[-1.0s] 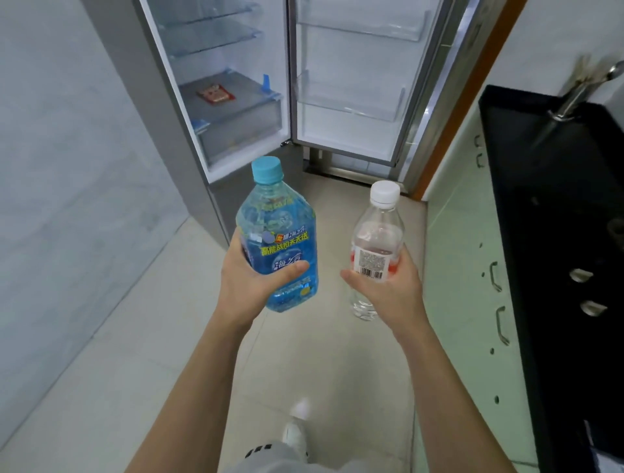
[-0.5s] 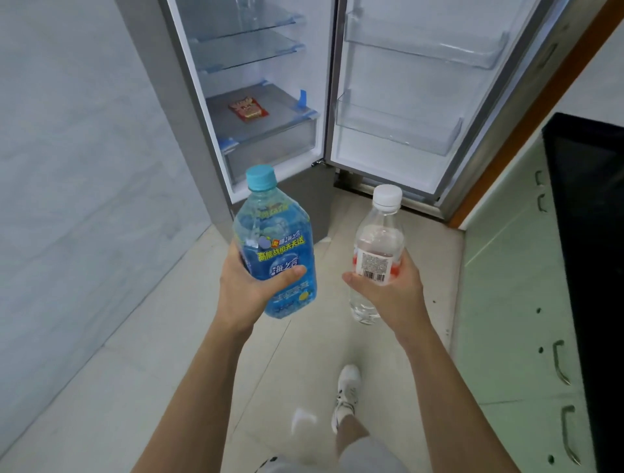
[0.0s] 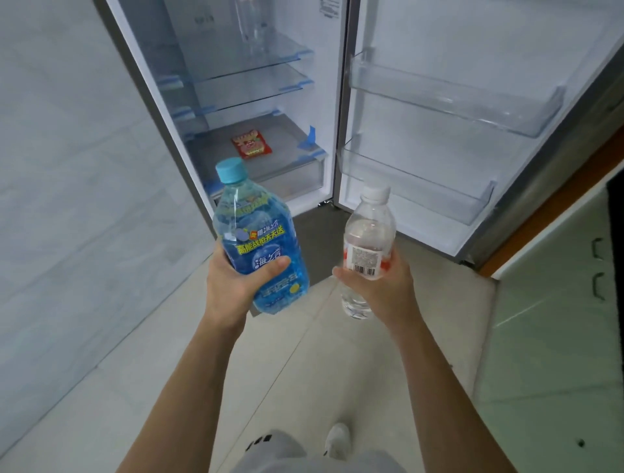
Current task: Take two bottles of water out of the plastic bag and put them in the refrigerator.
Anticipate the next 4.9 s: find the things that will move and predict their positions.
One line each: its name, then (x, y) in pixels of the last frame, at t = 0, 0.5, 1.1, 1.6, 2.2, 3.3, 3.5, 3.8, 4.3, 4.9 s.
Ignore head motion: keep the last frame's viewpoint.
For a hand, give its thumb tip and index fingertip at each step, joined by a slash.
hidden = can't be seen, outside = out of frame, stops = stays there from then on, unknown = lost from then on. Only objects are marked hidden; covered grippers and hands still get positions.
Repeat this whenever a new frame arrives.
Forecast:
blue drink bottle with teal cap: (259, 241) (254, 178) (223, 99) (222, 85) (209, 0) (187, 7) (189, 10) (189, 7) (180, 4) (176, 1)
clear water bottle with white cap: (367, 254) (329, 184) (281, 109) (275, 90) outside (232, 4) (230, 5) (232, 8) (213, 4) (210, 0)
left hand: (284, 262)/(263, 238) (274, 201)/(252, 188) (242, 123)/(223, 118) (240, 107)/(219, 106) (230, 26)/(205, 19) (209, 35)/(188, 17) (208, 40)/(179, 15) (218, 51)/(176, 20) (205, 45)/(175, 30) (197, 42)/(171, 27)
right hand: (334, 274)/(358, 245) (309, 211)/(325, 186) (269, 135)/(281, 118) (264, 115)/(273, 101) (251, 26)/(257, 6) (221, 27)/(223, 12) (221, 32)/(223, 17) (230, 58)/(239, 30) (217, 49)/(223, 39) (213, 42)/(223, 41)

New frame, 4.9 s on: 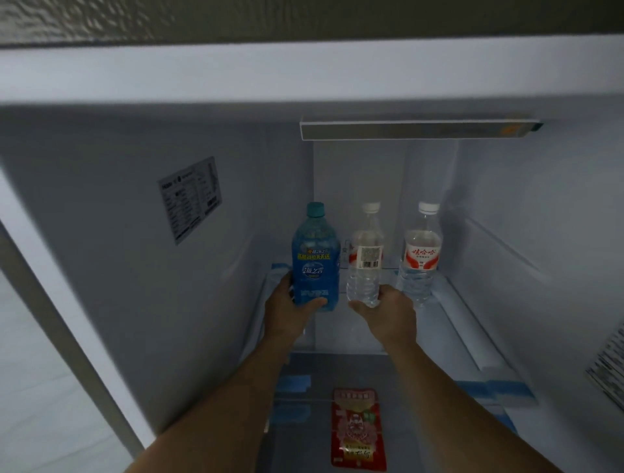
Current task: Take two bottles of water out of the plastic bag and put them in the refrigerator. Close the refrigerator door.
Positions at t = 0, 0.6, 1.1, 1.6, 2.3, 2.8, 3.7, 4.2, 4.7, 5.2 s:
blue drink bottle with teal cap: (316, 259) (324, 291) (324, 291) (324, 291) (324, 291) (324, 291) (324, 291) (324, 291) hidden hidden
gray refrigerator door: hidden hidden hidden hidden hidden hidden hidden hidden outside (420, 454)
left hand: (325, 305)/(302, 275) (323, 394)/(313, 343) outside/(361, 420) outside unknown
right hand: (349, 304)/(367, 298) (372, 392)/(385, 357) outside/(415, 432) outside unknown

